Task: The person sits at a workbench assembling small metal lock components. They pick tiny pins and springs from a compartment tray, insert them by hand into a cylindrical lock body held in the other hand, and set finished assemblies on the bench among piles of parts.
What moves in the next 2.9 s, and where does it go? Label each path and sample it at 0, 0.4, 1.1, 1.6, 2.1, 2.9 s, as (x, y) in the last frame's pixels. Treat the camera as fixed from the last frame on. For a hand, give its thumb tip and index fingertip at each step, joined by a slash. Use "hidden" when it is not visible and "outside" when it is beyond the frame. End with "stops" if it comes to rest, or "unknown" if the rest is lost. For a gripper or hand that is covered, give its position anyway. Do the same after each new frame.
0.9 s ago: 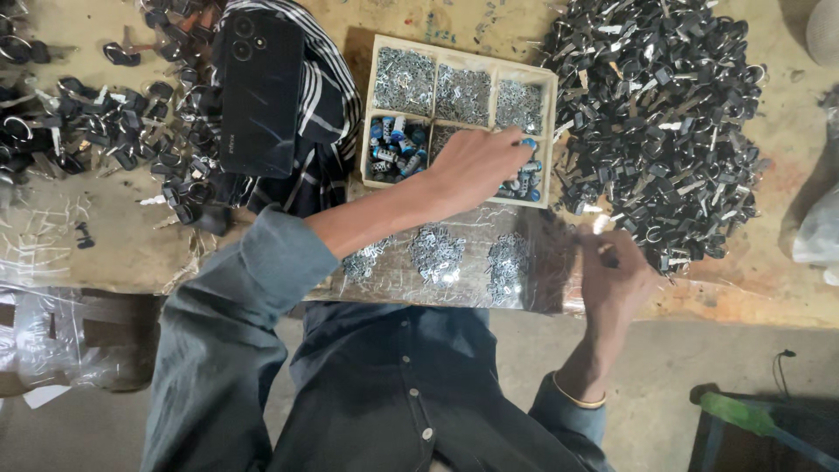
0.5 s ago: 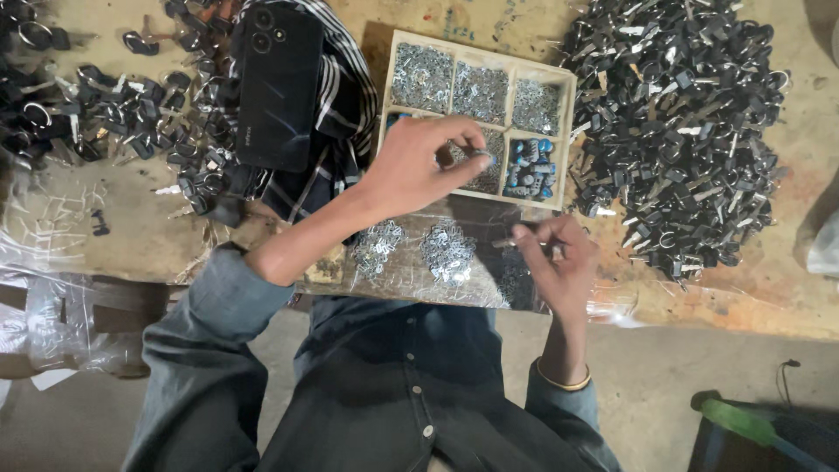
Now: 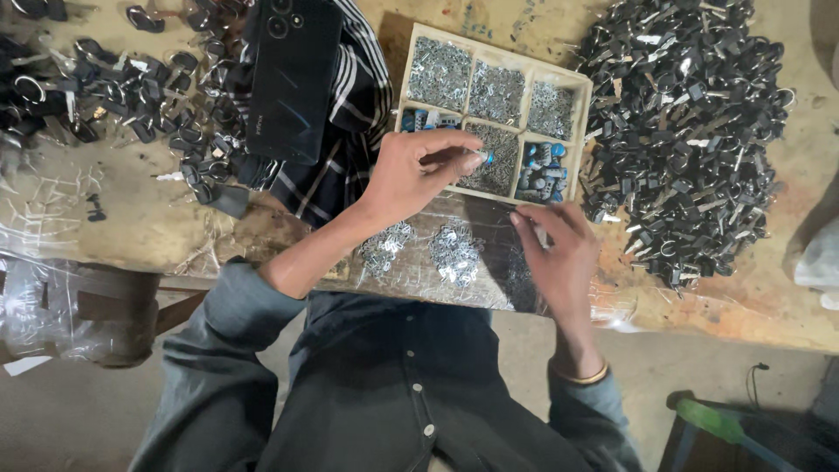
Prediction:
right hand: (515, 217)/(525, 204) (499, 180)/(502, 168) (497, 163)/(503, 153) (492, 161)/(487, 150) (489, 164)/(484, 153) (495, 164)/(492, 145)

